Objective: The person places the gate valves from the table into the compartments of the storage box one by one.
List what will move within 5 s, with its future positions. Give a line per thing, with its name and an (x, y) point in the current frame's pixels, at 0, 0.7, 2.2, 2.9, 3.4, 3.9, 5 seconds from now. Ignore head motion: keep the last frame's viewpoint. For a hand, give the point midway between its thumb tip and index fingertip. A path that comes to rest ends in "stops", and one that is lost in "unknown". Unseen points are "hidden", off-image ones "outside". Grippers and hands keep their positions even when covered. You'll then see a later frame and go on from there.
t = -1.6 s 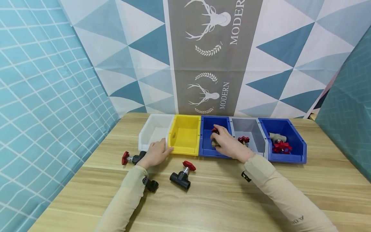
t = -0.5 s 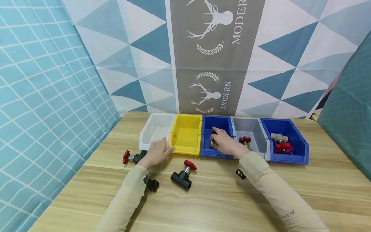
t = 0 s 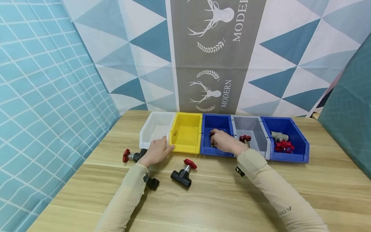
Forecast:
black gate valve with red handwheel: (184, 174) (184, 174) (184, 174) (184, 174) (187, 174) (187, 174) (187, 162)
left hand: (168, 145) (168, 144) (175, 154) (186, 182) (187, 187) (185, 188) (187, 169)
right hand: (209, 145) (203, 141) (199, 148) stops

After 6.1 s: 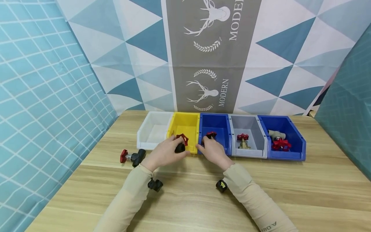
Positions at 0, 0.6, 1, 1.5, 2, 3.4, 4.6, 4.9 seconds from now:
black gate valve with red handwheel: (181, 144) (182, 136) (186, 132) (188, 134) (187, 136) stops
left hand: (184, 148) (183, 138) (187, 136) (188, 138) (188, 139) (188, 143) (185, 149) (184, 144)

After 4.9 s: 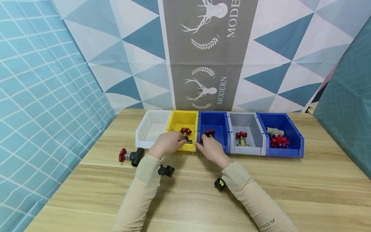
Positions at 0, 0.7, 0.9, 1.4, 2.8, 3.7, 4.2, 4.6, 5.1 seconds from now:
black gate valve with red handwheel: (132, 156) (132, 156) (132, 156) (132, 156) (134, 151) (131, 146) (132, 137) (147, 132) (154, 130)
left hand: (182, 142) (161, 141) (150, 148) (145, 154) (137, 159) (134, 151) (136, 142) (148, 138) (152, 138)

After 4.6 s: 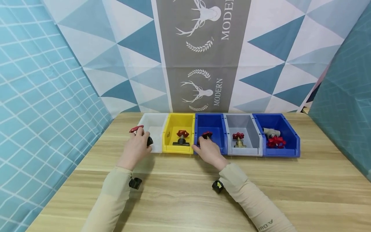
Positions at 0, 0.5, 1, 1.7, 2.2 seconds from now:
black gate valve with red handwheel: (143, 135) (150, 133) (152, 135) (155, 137) (155, 138)
left hand: (145, 141) (148, 141) (151, 143) stops

